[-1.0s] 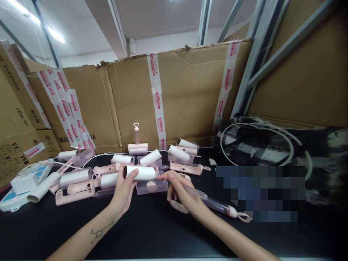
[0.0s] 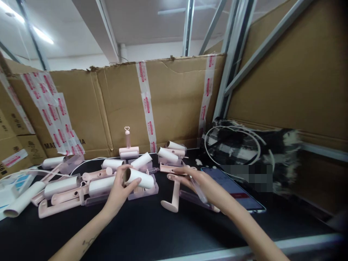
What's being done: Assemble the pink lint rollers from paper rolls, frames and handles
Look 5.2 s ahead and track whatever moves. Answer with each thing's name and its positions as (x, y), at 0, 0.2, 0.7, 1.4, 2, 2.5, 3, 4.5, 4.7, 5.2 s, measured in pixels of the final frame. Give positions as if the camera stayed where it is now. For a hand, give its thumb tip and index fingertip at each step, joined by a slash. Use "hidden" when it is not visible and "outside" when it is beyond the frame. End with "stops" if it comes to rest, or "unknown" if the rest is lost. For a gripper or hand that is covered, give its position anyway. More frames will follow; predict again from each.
white paper roll: (140, 178) (138, 184) (136, 184) (136, 184) (134, 182) (131, 170) stops
pink roller frame: (175, 195) (176, 194) (144, 219) (181, 233) (178, 179) (167, 175) (172, 176) stops
clear handle with heart loop: (198, 201) (191, 197) (163, 225) (167, 185) (160, 175) hidden hidden hidden hidden hidden
clear purple roller cover: (145, 190) (145, 190) (145, 190) (145, 190) (147, 190) (143, 177) (135, 177) stops
white paper roll: (129, 155) (129, 155) (129, 155) (129, 155) (129, 155) hidden hidden (135, 203) (136, 205) (139, 214)
pink roller frame: (129, 150) (129, 150) (129, 150) (129, 150) (129, 150) (129, 150) (129, 150) (144, 211) (145, 212) (150, 220)
clear handle with heart loop: (128, 138) (128, 138) (128, 138) (128, 138) (128, 138) (128, 138) (127, 138) (166, 228) (167, 230) (161, 215)
clear-handled screwdriver: (198, 190) (209, 211) (182, 229) (186, 195) (192, 202) (182, 191) hidden (202, 217) (196, 225) (185, 213)
left hand: (138, 178)/(131, 166) (141, 184)/(133, 165) (160, 204)/(159, 203) (170, 242)/(175, 227) (153, 192)/(161, 179) (149, 182)/(153, 168) (155, 195)/(159, 188) (149, 199)/(146, 186) (150, 202)/(147, 189) (154, 204)/(148, 191)
right hand: (178, 178)/(174, 172) (189, 202)/(190, 192) (163, 225)/(156, 206) (175, 183)/(165, 177) (181, 190)/(174, 190) (169, 180)/(165, 182) (127, 137)/(133, 139) (174, 207)/(176, 223) (166, 210)/(169, 223) (159, 202)/(155, 212)

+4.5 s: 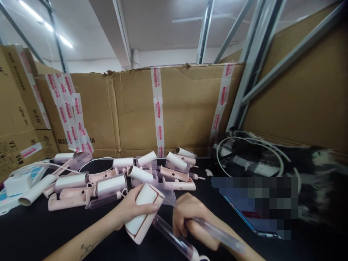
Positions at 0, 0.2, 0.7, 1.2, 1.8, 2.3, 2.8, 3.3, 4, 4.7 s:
white paper roll: (140, 208) (142, 210) (145, 219) (155, 211) (146, 182) (144, 183) (144, 184) (144, 185) (144, 188) (144, 175)
pink roller frame: (150, 217) (151, 218) (156, 228) (170, 227) (197, 208) (186, 192) stops
clear handle with heart loop: (177, 240) (178, 243) (170, 226) (207, 220) (218, 200) (205, 197) stops
clear-handled screwdriver: (217, 234) (209, 241) (197, 227) (200, 253) (207, 202) (193, 203) (194, 208) (195, 211) (195, 217) (201, 198)
left hand: (158, 206)/(154, 192) (159, 209)/(155, 195) (163, 212)/(155, 197) (169, 198)/(159, 186) (153, 185)/(148, 172) (148, 186)/(146, 174) (148, 187)/(145, 174) (147, 187)/(145, 174) (147, 191)/(146, 174) (136, 174)/(133, 169)
right hand: (186, 218)/(187, 236) (176, 221)/(178, 235) (169, 210)/(163, 220) (172, 211)/(159, 198) (182, 183)/(174, 170) (165, 191)/(157, 189) (164, 194)/(156, 191) (165, 195)/(157, 192) (169, 196)/(159, 196) (174, 180)/(168, 177)

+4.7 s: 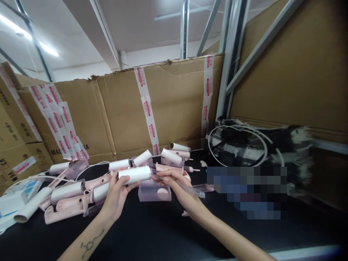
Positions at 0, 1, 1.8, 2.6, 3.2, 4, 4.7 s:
pink roller frame: (176, 179) (176, 179) (176, 179) (176, 179) (176, 179) (164, 172) (162, 173)
white paper roll: (135, 175) (135, 178) (149, 185) (135, 174) stops
pink roller frame: (184, 196) (184, 196) (183, 195) (82, 218) (140, 220) (131, 202) (131, 202)
clear handle with heart loop: (201, 188) (201, 188) (196, 189) (238, 183) (154, 202) (138, 187) (142, 187)
clear purple roller cover: (154, 191) (154, 191) (154, 191) (154, 191) (154, 191) (140, 183) (141, 180)
clear-handled screwdriver: (190, 189) (188, 195) (208, 199) (277, 218) (172, 200) (155, 186) (188, 160)
pink roller frame: (65, 212) (65, 212) (65, 212) (65, 212) (65, 212) (76, 199) (77, 203)
white paper roll: (102, 191) (102, 191) (102, 191) (102, 191) (102, 191) (113, 175) (116, 177)
clear handle with heart loop: (96, 208) (96, 208) (96, 208) (96, 208) (96, 208) (110, 191) (101, 194)
left hand: (128, 175)/(125, 171) (131, 174)/(128, 172) (149, 187)/(145, 175) (101, 209)/(104, 201) (138, 222)/(144, 204) (116, 189)/(114, 168) (113, 197)/(112, 171)
right hand: (164, 175)/(159, 174) (162, 182)/(157, 183) (188, 182)/(180, 178) (238, 196)/(231, 184) (161, 208)/(157, 178) (146, 188)/(145, 170) (177, 155)/(177, 153)

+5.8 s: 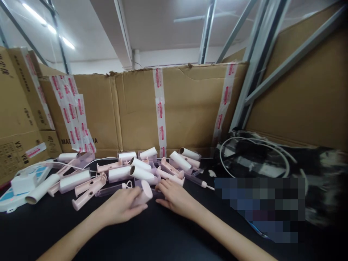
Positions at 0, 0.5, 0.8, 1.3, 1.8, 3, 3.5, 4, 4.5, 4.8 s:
white paper roll: (142, 174) (142, 174) (142, 174) (142, 174) (142, 174) (147, 201) (147, 200) (147, 199) (140, 195) (147, 201)
pink roller frame: (141, 195) (128, 188) (131, 192) (131, 191) (133, 194) (171, 203) stops
clear handle with heart loop: (157, 194) (151, 192) (147, 194) (153, 198) (153, 202) hidden (199, 199) stops
round pink end cap: hidden hidden hidden hidden hidden hidden (145, 183) (147, 185) (138, 206) hidden
left hand: (144, 208)/(141, 201) (130, 173)/(130, 174) (135, 180)/(133, 180) (134, 181)/(132, 180) (138, 190)/(135, 188) (148, 204)/(152, 195) (150, 209)/(149, 188) (151, 209)/(150, 187) (139, 182)/(147, 188) (150, 214)/(147, 189)
right hand: (159, 200)/(158, 192) (159, 196)/(152, 187) (159, 203)/(148, 192) (156, 202)/(149, 194) (152, 202)/(147, 202) (146, 175)/(144, 169) (155, 190)/(144, 185) (153, 199)/(143, 190) (159, 224)/(147, 219) (147, 174)/(150, 172)

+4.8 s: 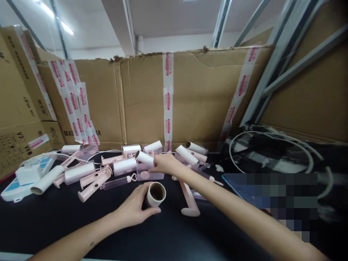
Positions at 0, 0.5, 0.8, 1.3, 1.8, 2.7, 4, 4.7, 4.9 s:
white paper roll: (156, 195) (155, 191) (153, 190) (153, 193) (152, 193) (143, 181) (153, 209) (154, 214) (154, 213)
pink roller frame: (189, 197) (189, 197) (189, 197) (189, 197) (185, 196) (180, 195) (165, 221) stops
clear handle with heart loop: (202, 196) (202, 196) (202, 196) (202, 196) (202, 196) (196, 193) (197, 237) (195, 250) (193, 249)
clear purple roller cover: (150, 173) (151, 162) (148, 166) (149, 171) stops
round pink end cap: (145, 175) (147, 176) (148, 178) (151, 180) (152, 184) (150, 196) hidden hidden hidden
left hand: (159, 208)/(155, 183) (159, 209)/(156, 183) (158, 207)/(153, 181) (157, 208)/(154, 179) (158, 209)/(155, 180) (153, 186)/(138, 165) (170, 222)/(159, 181) (168, 229)/(164, 192) (167, 228)/(165, 194)
right hand: (154, 168)/(158, 166) (156, 168)/(159, 170) (156, 174)/(154, 166) (159, 189)/(148, 178) (159, 195)/(148, 181) (189, 195)/(184, 187) (166, 192)/(169, 187) (169, 193)/(173, 194) (168, 195)/(171, 196)

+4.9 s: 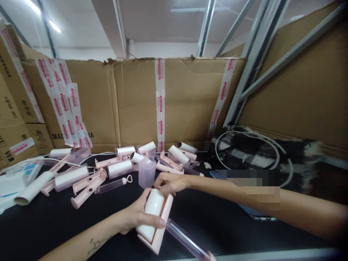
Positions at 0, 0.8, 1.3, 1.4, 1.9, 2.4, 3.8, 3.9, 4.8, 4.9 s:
pink roller frame: (170, 169) (170, 169) (170, 169) (170, 169) (170, 169) (170, 169) (170, 169) (171, 187) (145, 192) (145, 192)
white paper roll: (151, 213) (149, 208) (190, 227) (214, 228) (167, 201) (164, 204) (191, 159) (192, 157) stops
pink roller frame: (162, 221) (161, 213) (197, 223) (212, 219) (171, 193) (166, 195) (186, 152) (191, 152) stops
clear handle with heart loop: (189, 242) (194, 224) (224, 194) (231, 191) (187, 174) (171, 174) (195, 140) stops
clear purple roller cover: (147, 173) (147, 173) (148, 177) (145, 177) (167, 205) (165, 208) (191, 162) (193, 159) stops
clear handle with heart loop: (194, 172) (194, 172) (194, 172) (194, 172) (194, 172) (194, 172) (194, 172) (194, 172) (158, 194) (158, 196)
left hand: (165, 226)/(161, 194) (167, 211)/(157, 193) (148, 174)/(149, 160) (147, 177)/(146, 166) (157, 210)/(153, 186) (155, 211)/(152, 186) (159, 202)/(164, 183) (167, 198)/(173, 185) (144, 171)/(149, 185) (146, 173)/(148, 186)
right hand: (164, 194)/(166, 195) (179, 180)/(169, 171) (224, 186)/(216, 178) (229, 177)/(224, 172) (183, 163)/(187, 158) (162, 175)/(167, 170) (189, 150)/(187, 144) (183, 168)/(186, 170) (169, 200)/(159, 188) (169, 202)/(159, 189)

